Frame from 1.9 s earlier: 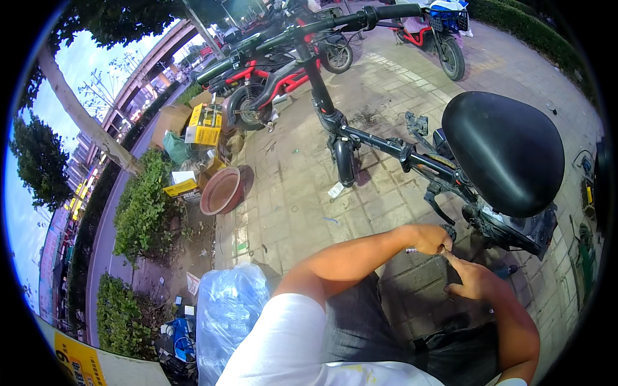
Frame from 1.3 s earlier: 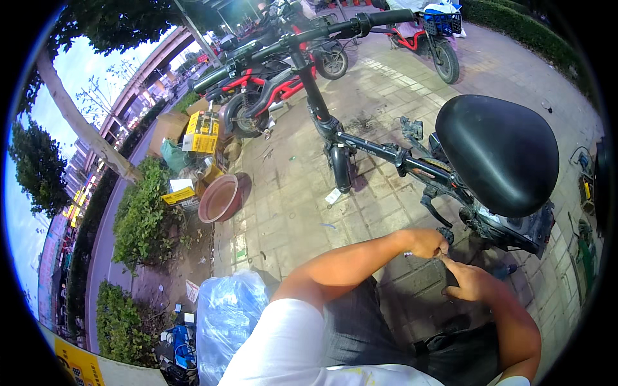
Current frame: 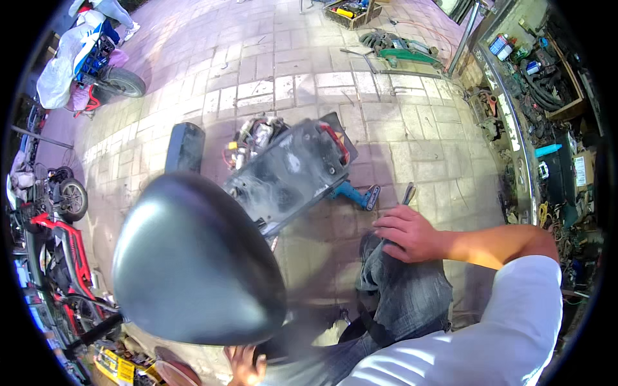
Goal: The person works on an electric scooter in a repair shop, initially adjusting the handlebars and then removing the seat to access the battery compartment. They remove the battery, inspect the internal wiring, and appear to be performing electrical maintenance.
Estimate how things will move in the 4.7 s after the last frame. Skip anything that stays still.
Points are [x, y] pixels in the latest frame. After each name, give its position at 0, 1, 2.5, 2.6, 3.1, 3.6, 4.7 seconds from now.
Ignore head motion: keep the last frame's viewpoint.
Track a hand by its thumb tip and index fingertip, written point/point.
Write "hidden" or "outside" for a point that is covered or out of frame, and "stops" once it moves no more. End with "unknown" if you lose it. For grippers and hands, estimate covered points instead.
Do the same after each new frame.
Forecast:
short thin wire piece: hidden [422, 166] [462, 147] [489, 139] hidden hidden hidden
left hand: [265, 354]/[256, 342] [376, 190]/[413, 192] [462, 135]/[463, 133] [488, 127]/[489, 123] [336, 12]/[345, 27] [299, 96]/[307, 108] [186, 146]/[202, 162]

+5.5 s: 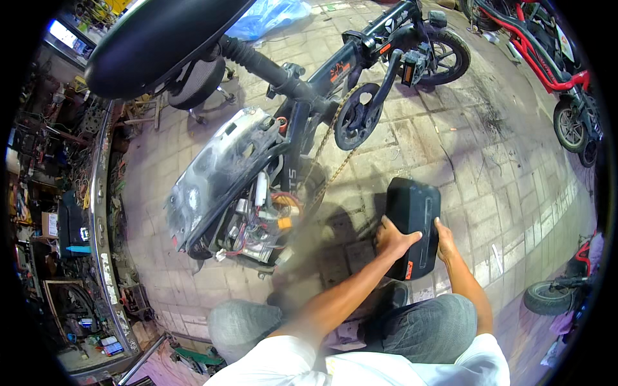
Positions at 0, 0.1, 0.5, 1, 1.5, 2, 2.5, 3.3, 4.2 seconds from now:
black battery pack: [412, 227] [420, 224] [459, 201] [212, 210] [208, 188] [203, 197] [218, 160] [178, 144] [249, 161]
orange and grey power plug: [281, 124] [281, 124] hidden hidden hidden hidden hidden [277, 119] [267, 122]
left hand: [418, 235]/[383, 217] [426, 238]/[392, 211] [477, 265]/[430, 141] [177, 166]/[196, 167] [188, 123]/[201, 137] [194, 117]/[201, 133] [209, 91]/[218, 99] [137, 118]/[143, 122] [294, 226]/[291, 203]
right hand: [437, 216]/[427, 221] [448, 223]/[437, 224] [528, 213]/[492, 182] [274, 228]/[274, 210] [231, 207]/[249, 202] [223, 223]/[237, 223] [225, 185]/[248, 191] [278, 129]/[277, 114] [267, 162]/[272, 156]

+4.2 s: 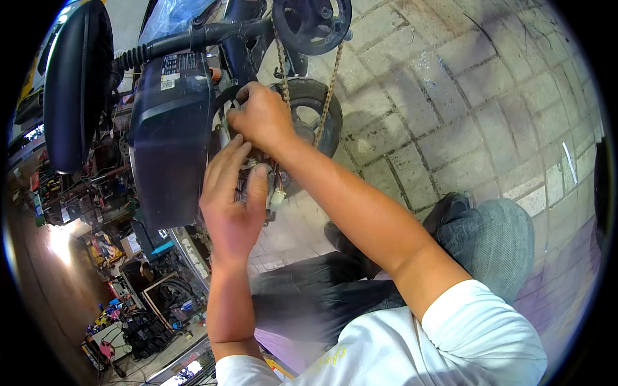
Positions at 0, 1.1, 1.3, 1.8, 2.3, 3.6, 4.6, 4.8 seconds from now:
black battery pack: [172, 140] [172, 140] [172, 140] [158, 133] [152, 138] [153, 139] [155, 135] [156, 135]
orange and grey power plug: [216, 75] [262, 87] [267, 86] [233, 83] [207, 101] [223, 95] [207, 101] [207, 101]
left hand: [260, 170]/[247, 147] [271, 128]/[245, 98] [236, 145]/[218, 114] [112, 112]/[118, 87] [97, 105]/[119, 94] [100, 105]/[119, 95] [117, 99]/[128, 82] [119, 103]/[130, 81]
right hand: [235, 110]/[244, 100] [254, 122]/[252, 97] [273, 92]/[263, 85] [236, 87]/[226, 100] [217, 92]/[210, 110] [238, 91]/[225, 97] [215, 115]/[216, 103] [213, 115]/[214, 101]

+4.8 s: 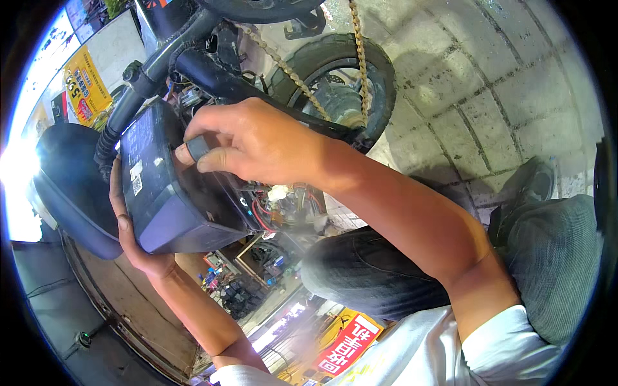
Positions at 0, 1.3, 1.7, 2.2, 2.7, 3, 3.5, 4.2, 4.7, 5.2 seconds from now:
orange and grey power plug: [193, 150] [195, 149] [196, 149] [194, 147] [192, 146] [196, 149] [193, 147] [251, 105] [195, 146] [195, 149]
left hand: [114, 217]/[118, 163] [118, 215]/[117, 162] [117, 218]/[120, 160] [117, 218]/[120, 160] [117, 217]/[119, 161] [118, 217]/[120, 160] [117, 216]/[118, 162] [129, 240]/[120, 163] stops
right hand: [202, 171]/[198, 149] [192, 165]/[184, 144] [198, 169]/[187, 146] [191, 166]/[188, 152] [184, 164]/[189, 149] [191, 172]/[188, 149] [194, 174]/[187, 150] [232, 121]/[230, 111] [194, 168]/[196, 146] [203, 170]/[193, 146]

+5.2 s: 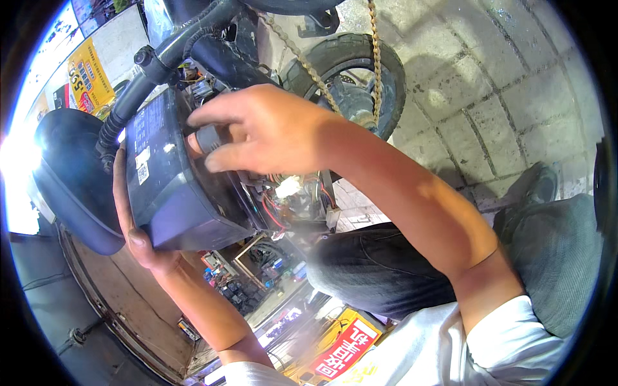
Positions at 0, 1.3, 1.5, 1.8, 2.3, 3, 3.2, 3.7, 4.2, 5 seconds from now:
left hand: [129, 234]/[121, 154] [139, 226]/[124, 150] [140, 230]/[124, 151] [146, 239]/[122, 158] [143, 235]/[122, 156] [143, 231]/[124, 153] stops
right hand: [213, 162]/[203, 137] [194, 149]/[197, 125] [196, 149]/[200, 133] [205, 167]/[197, 140] [210, 162]/[198, 141] [204, 150]/[206, 131] [212, 152]/[219, 134] [215, 154]/[211, 138] [211, 153]/[199, 131] [204, 154]/[202, 134]

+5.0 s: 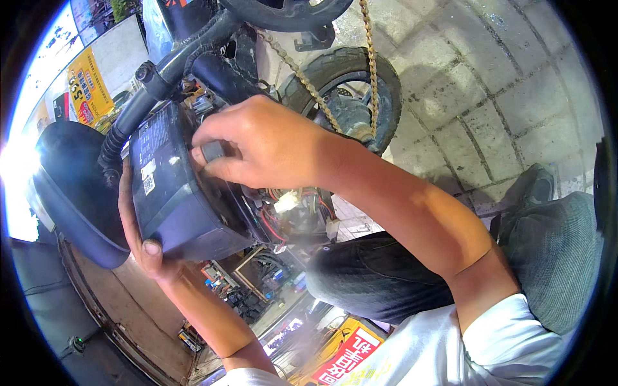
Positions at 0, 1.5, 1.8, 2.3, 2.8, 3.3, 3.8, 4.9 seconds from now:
black battery pack: [183, 188] [183, 188] [183, 187] [189, 186] [187, 182] [218, 192] stops
white wire connector: [332, 230] [332, 230] [332, 230] [332, 230] [332, 230] [332, 230] [332, 230] [324, 240]
left hand: [150, 243]/[127, 166] [150, 244]/[129, 166] [153, 244]/[129, 167] [156, 245]/[131, 165] [150, 239]/[129, 164] [303, 343]/[293, 323] [427, 303]/[430, 285] [332, 255]/[323, 247]
right hand: [209, 169]/[205, 150] [215, 173]/[208, 152] [215, 178]/[210, 154] [223, 175]/[215, 154] [214, 163]/[208, 140] [336, 10]/[334, 23] [450, 105]/[457, 87] [319, 245]/[324, 238]

